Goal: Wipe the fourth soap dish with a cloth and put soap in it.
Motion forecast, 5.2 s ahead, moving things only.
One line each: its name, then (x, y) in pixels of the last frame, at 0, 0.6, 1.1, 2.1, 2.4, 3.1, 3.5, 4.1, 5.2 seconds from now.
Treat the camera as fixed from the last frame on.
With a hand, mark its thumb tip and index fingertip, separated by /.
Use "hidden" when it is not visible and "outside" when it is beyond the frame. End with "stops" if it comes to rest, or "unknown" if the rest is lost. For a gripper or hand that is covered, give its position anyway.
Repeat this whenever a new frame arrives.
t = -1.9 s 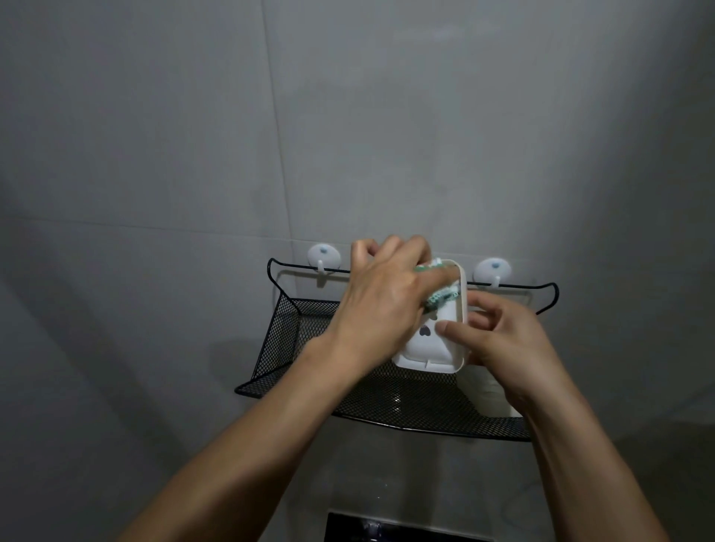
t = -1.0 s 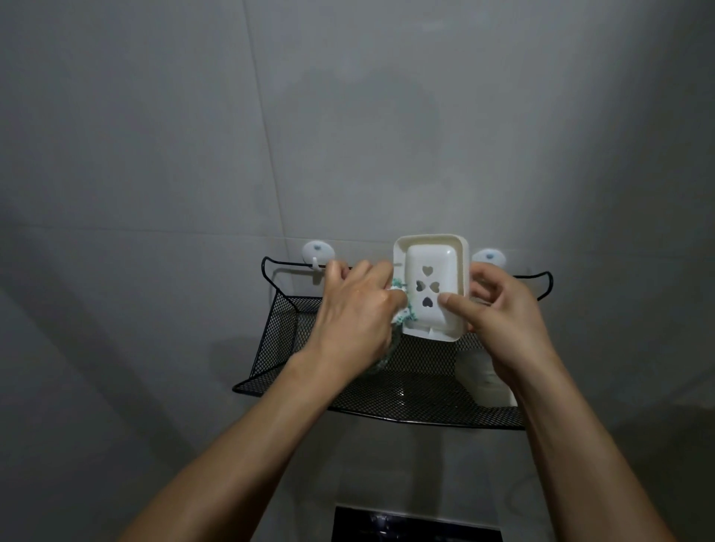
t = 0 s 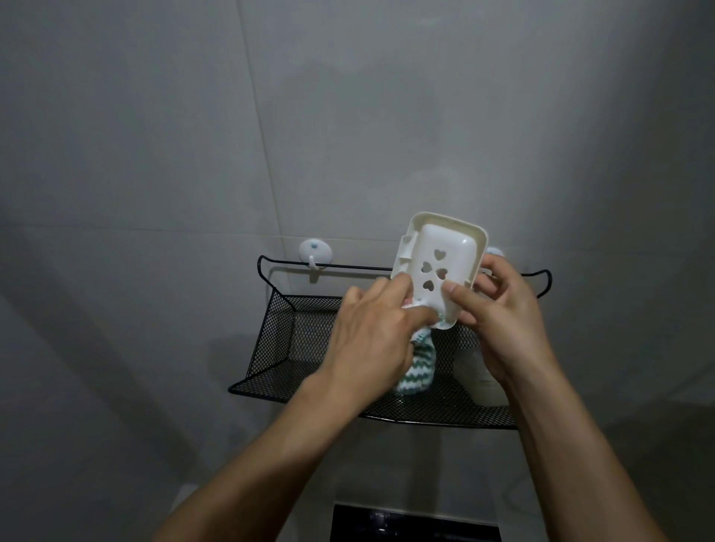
white soap dish with clear hinged lid: (440, 269) (432, 280) (435, 265) (452, 271) (440, 261) (419, 333) (434, 305) (428, 309) (452, 289)
green and white striped cloth: (418, 358) (387, 323) (400, 288) (375, 359) (376, 366) (376, 366) (367, 367) (422, 276) (412, 299)
left hand: (410, 325)/(437, 309) (397, 250)/(399, 238) (391, 242)/(398, 212) (375, 326)/(389, 320) (403, 308)/(386, 301) (376, 328)/(372, 299) (354, 367)/(363, 358) (425, 285)/(434, 255) (404, 279)/(416, 248)
right hand: (444, 288)/(455, 262) (432, 292)/(445, 266) (439, 280)/(448, 256) (456, 290)/(474, 265) (441, 286)/(452, 260) (434, 327)/(436, 312) (447, 309)/(459, 303) (434, 315)/(435, 297) (463, 302)/(467, 278)

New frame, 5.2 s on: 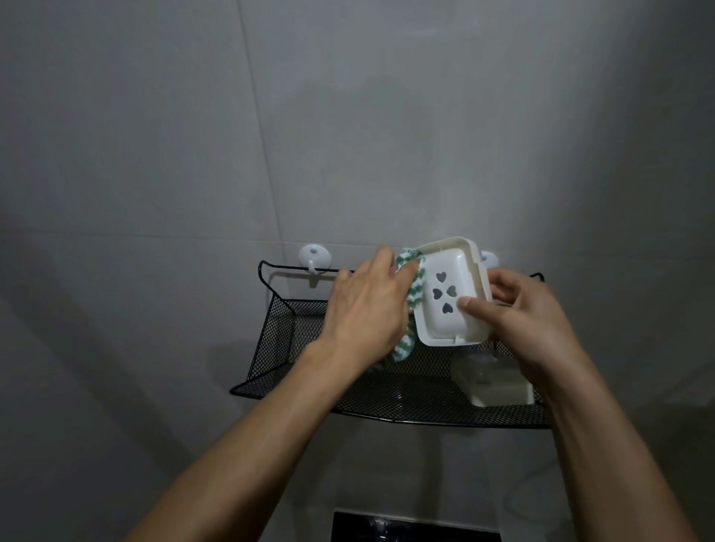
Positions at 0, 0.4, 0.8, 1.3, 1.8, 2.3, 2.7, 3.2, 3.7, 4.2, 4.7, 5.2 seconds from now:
white soap dish with clear hinged lid: (449, 292) (454, 285) (448, 278) (445, 287) (452, 278) (424, 296) (421, 283) (412, 296) (421, 308) (407, 309) (417, 304) (444, 307)
green and white striped cloth: (410, 302) (430, 334) (433, 355) (427, 354) (402, 376) (381, 373) (381, 373) (381, 373) (381, 373) (381, 373) (381, 373) (389, 373)
left hand: (403, 283)/(414, 253) (427, 335)/(432, 320) (413, 336)/(433, 317) (418, 341)/(431, 324) (379, 342)/(405, 345) (403, 287)/(393, 265) (407, 319)/(400, 254) (374, 312)/(385, 272) (387, 322)/(389, 282) (346, 232)/(372, 276) (380, 295)/(387, 290) (359, 378)/(389, 360)
right hand: (460, 305)/(464, 281) (465, 296)/(471, 270) (461, 290)/(465, 264) (458, 298)/(461, 270) (462, 291)/(469, 260) (458, 322)/(438, 271) (439, 307)/(450, 261) (441, 319)/(447, 269) (457, 349)/(451, 283) (444, 367)/(444, 281) (459, 330)/(451, 289) (482, 325)/(469, 312)

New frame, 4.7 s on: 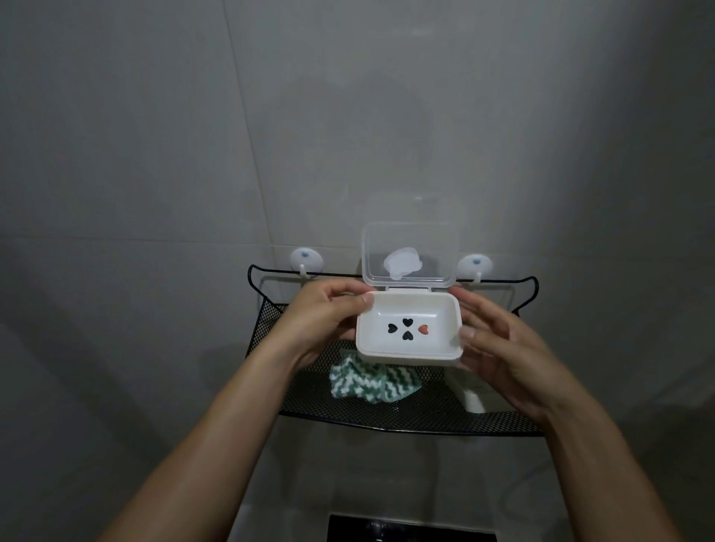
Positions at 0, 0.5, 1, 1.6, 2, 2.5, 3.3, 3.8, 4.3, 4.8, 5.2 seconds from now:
white soap dish with clear hinged lid: (409, 310) (437, 311) (438, 307) (440, 303) (444, 306) (434, 304) (419, 276) (415, 274) (414, 268) (425, 283) (422, 296)
green and white striped cloth: (373, 379) (380, 381) (341, 331) (346, 330) (365, 375) (357, 302) (430, 303) (413, 296) (424, 304) (435, 322) (387, 295)
left hand: (372, 300)/(378, 295) (351, 385)/(381, 365) (336, 290)/(320, 302) (330, 269)/(341, 243) (366, 370)/(344, 366) (348, 279)/(337, 284) (424, 309)/(430, 295) (402, 296)/(406, 288) (423, 293)/(422, 288) (425, 318)/(450, 311) (399, 324)/(413, 311)
right hand: (452, 336)/(444, 294) (475, 330)/(462, 317) (473, 325)/(457, 312) (473, 319)/(462, 309) (477, 320)/(466, 310) (467, 320)/(457, 308) (439, 309)/(424, 296) (433, 305)/(419, 290) (436, 309)/(418, 294) (453, 300)/(437, 286) (450, 309)/(437, 298)

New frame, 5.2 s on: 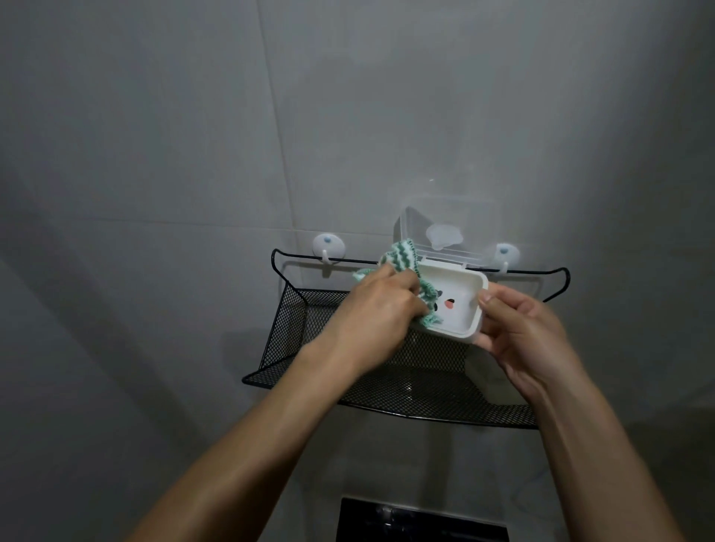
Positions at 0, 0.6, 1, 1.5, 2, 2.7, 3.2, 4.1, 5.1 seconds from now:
white soap dish with clear hinged lid: (447, 284) (447, 297) (453, 325) (447, 292) (449, 281) (463, 292) (444, 321) (433, 261) (468, 267)
green and white striped cloth: (413, 279) (411, 294) (450, 279) (408, 321) (454, 341) (370, 361) (376, 357) (376, 357) (375, 340)
left hand: (423, 310)/(437, 298) (406, 321)/(424, 316) (450, 297)/(453, 286) (407, 289)/(408, 295) (463, 343)/(463, 318) (366, 333)/(376, 319) (395, 239)/(392, 252) (363, 288)/(368, 288) (358, 319)/(365, 317)
right hand: (476, 297)/(463, 286) (479, 311)/(469, 304) (466, 304)/(451, 295) (479, 305)/(476, 297) (486, 305)/(474, 299) (504, 284)/(493, 283) (465, 264)/(455, 267) (459, 288)/(439, 289) (502, 292)/(480, 290)

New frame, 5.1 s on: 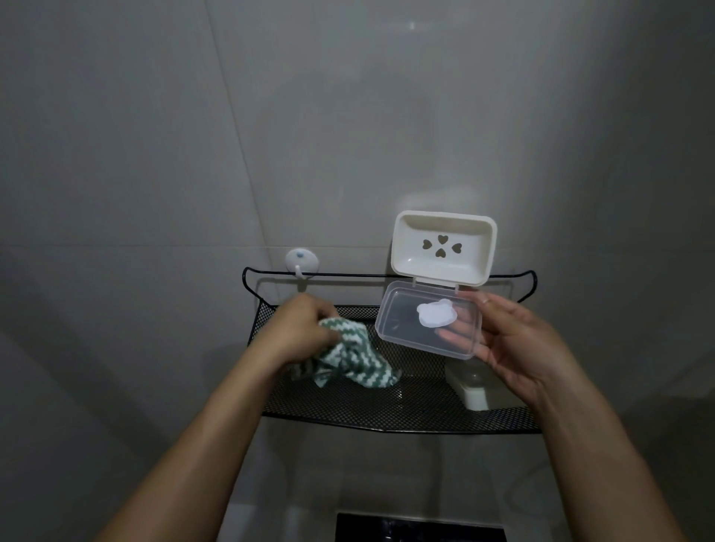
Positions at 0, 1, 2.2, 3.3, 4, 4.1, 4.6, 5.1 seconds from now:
white soap dish with clear hinged lid: (439, 275) (413, 266) (397, 265) (396, 263) (406, 285) (407, 291) (416, 279) (442, 275)
green and white striped cloth: (351, 354) (400, 290) (418, 322) (413, 320) (370, 351) (356, 356) (337, 320) (341, 333)
left hand: (335, 333)/(342, 331) (419, 301)/(403, 300) (397, 329)/(439, 331) (402, 325)/(437, 324) (368, 316)/(352, 336) (364, 317)/(350, 340) (335, 289)/(341, 288) (348, 299)/(335, 302)
right hand: (473, 299)/(453, 298) (442, 300)/(424, 301) (434, 298)/(418, 292) (429, 310)/(413, 312) (433, 313)/(422, 310) (433, 318)/(422, 317) (441, 304)/(428, 305) (469, 301)/(457, 300)

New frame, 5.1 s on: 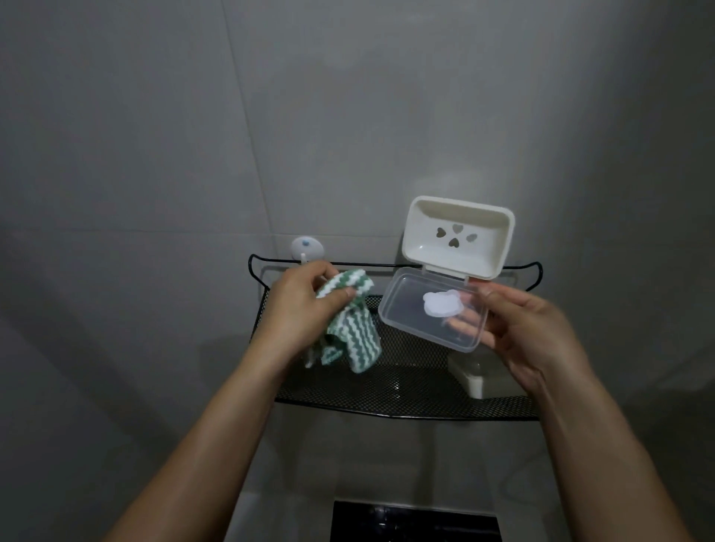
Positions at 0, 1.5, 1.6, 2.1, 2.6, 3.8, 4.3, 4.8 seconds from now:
white soap dish with clear hinged lid: (449, 266) (359, 319) (360, 313) (284, 295) (127, 518) hidden hidden hidden
green and white striped cloth: (349, 321) (369, 378) (369, 378) (369, 378) (369, 378) hidden hidden hidden
left hand: (354, 288)/(342, 291) (314, 232)/(322, 250) (301, 220)/(313, 241) (248, 329)/(212, 286) outside unknown
right hand: (475, 292)/(463, 290) (416, 302)/(412, 302) (414, 301)/(409, 294) (331, 309)/(327, 271) (197, 468)/(158, 420) unknown

